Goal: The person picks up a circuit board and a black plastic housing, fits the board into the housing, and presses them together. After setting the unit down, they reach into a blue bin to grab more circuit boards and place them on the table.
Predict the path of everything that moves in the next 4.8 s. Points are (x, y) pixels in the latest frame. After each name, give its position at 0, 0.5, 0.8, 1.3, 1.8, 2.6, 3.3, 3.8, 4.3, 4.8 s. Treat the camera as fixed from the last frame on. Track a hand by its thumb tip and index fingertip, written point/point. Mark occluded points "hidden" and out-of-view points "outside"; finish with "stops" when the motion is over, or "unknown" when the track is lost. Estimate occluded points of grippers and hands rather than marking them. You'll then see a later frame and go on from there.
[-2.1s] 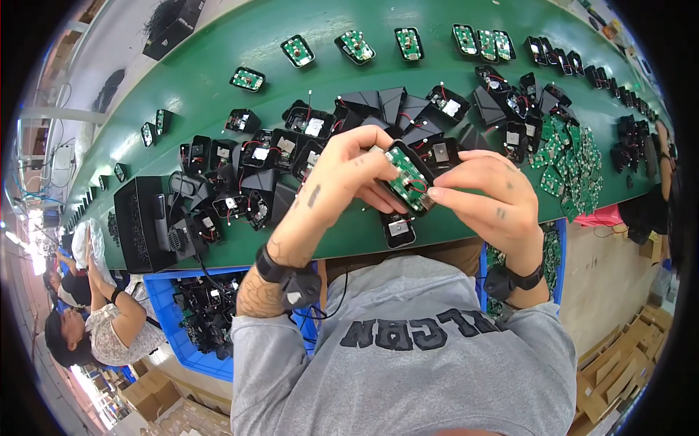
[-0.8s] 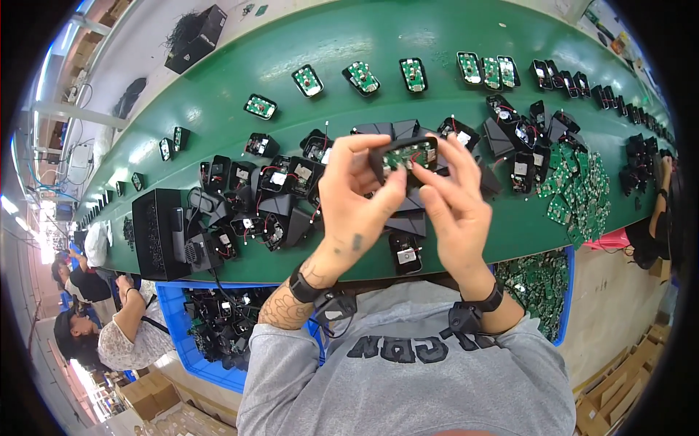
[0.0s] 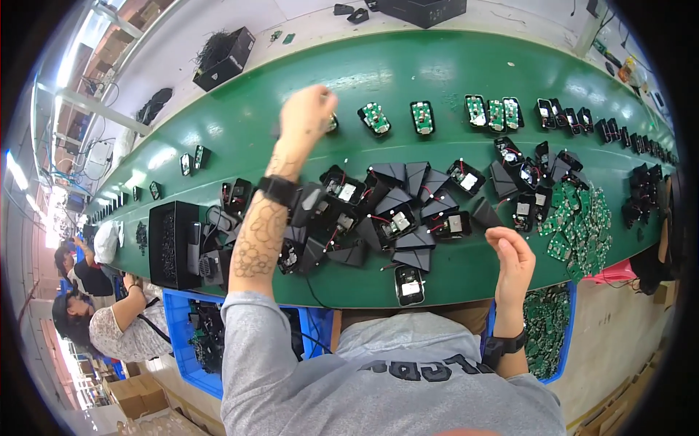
black plastic housing with green circuit board: (326, 163) (287, 145) stops
black plastic housing with green circuit board: (374, 119) (373, 126) (397, 173) (407, 238) (409, 251) (420, 260) (417, 254) (406, 250) (421, 277) (404, 258)
left hand: (331, 99)/(325, 95) (374, 127)/(369, 113) (402, 158)/(403, 134) (418, 233)/(420, 194) (435, 260)/(416, 192) (443, 262)/(439, 222) (420, 263)/(427, 211) (419, 238)/(420, 212) (421, 262)/(436, 247) (412, 265)/(404, 232)
right hand: (499, 240)/(490, 234) (480, 241)/(470, 234) (453, 241)/(469, 187) (434, 275)/(446, 238) (432, 276)/(434, 245) (432, 255)/(431, 213) (443, 264)/(442, 261) (439, 268)/(434, 256) (450, 286)/(449, 276) (440, 277)/(432, 270)

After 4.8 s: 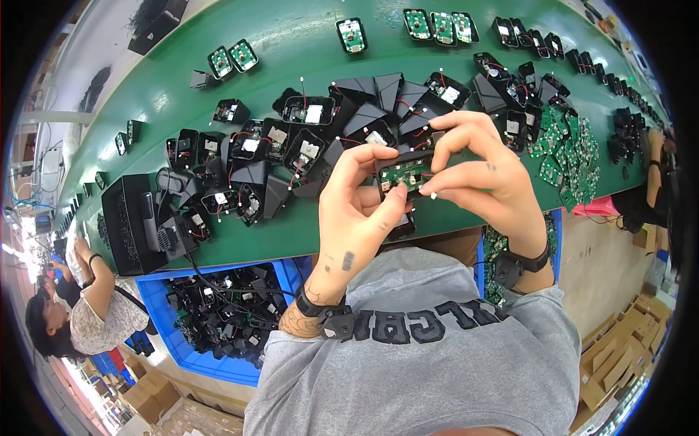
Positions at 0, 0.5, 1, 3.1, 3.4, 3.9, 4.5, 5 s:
black plastic housing with green circuit board: (406, 174) (409, 172) (410, 173) (405, 199) (416, 211) (418, 217) (420, 242) (414, 262)
left hand: (403, 189)/(389, 150) (407, 191)/(392, 149) (412, 190)/(393, 153) (388, 193)/(393, 182) (398, 193)/(404, 196) (408, 199)/(408, 199) (415, 200)/(413, 228) (423, 208)/(417, 236)
right hand: (440, 202)/(431, 192) (440, 187)/(445, 182) (442, 185)/(451, 188) (461, 215)/(443, 204) (460, 212)/(449, 200) (466, 201)/(457, 202) (455, 224)/(446, 224) (453, 241)/(450, 245)

